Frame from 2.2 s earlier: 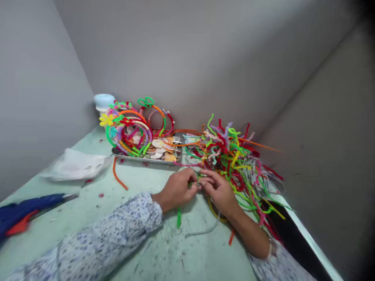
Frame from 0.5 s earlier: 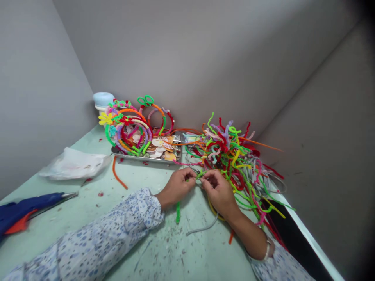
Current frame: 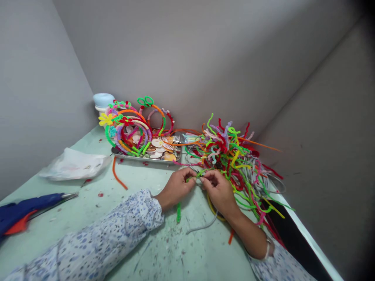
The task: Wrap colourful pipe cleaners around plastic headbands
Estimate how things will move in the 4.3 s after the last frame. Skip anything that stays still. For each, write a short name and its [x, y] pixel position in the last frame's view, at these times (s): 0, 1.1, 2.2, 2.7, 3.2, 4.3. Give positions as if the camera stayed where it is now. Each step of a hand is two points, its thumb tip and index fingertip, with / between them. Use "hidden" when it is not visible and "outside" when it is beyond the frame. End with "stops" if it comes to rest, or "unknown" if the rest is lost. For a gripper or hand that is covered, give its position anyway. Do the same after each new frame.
light green pipe cleaner: [200, 174] [202, 173] [206, 175] [207, 176] [207, 182] [208, 182]

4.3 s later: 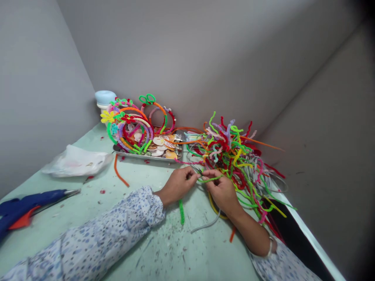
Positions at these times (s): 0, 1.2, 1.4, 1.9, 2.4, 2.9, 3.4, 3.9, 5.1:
light green pipe cleaner: [209, 180] [207, 181] [207, 181] [206, 184] [205, 185] [202, 184] [200, 183] stops

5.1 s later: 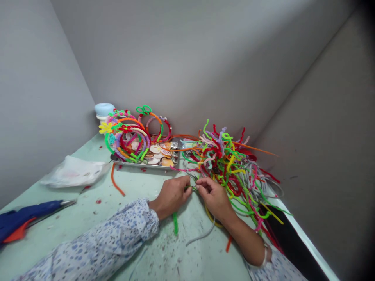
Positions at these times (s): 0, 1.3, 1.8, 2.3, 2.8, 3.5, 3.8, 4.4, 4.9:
light green pipe cleaner: [194, 188] [194, 188] [194, 188] [194, 188] [193, 187] [190, 186] [189, 186] [189, 186] [188, 184]

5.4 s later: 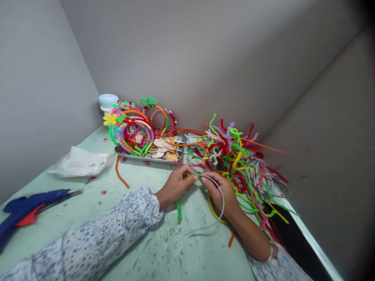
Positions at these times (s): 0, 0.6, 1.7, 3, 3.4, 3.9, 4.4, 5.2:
grey plastic headband with green tip: [223, 201] [223, 203] [226, 199] [208, 189] [200, 183] [217, 196] [213, 221] [213, 221]
light green pipe cleaner: [197, 176] [199, 180] [199, 180] [198, 183] [197, 188] [200, 175] [200, 177] [202, 173]
left hand: [198, 178]/[195, 178] [200, 180]/[199, 180] [201, 179]/[197, 182] [197, 183]/[194, 184] [194, 187]/[193, 188] [197, 178]/[195, 178] [197, 179]/[195, 179] [198, 179]/[197, 181]
right hand: [203, 179]/[201, 177] [204, 182]/[199, 176] [203, 181]/[199, 178] [204, 184]/[197, 182] [201, 186]/[198, 190] [208, 177]/[205, 171] [206, 178]/[203, 182] [204, 181]/[200, 179]

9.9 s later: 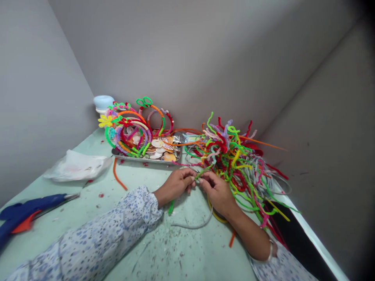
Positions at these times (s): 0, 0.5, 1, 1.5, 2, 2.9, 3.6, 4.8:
light green pipe cleaner: [202, 173] [205, 173] [205, 174] [205, 175] [203, 178] [197, 183] [198, 183] [199, 191]

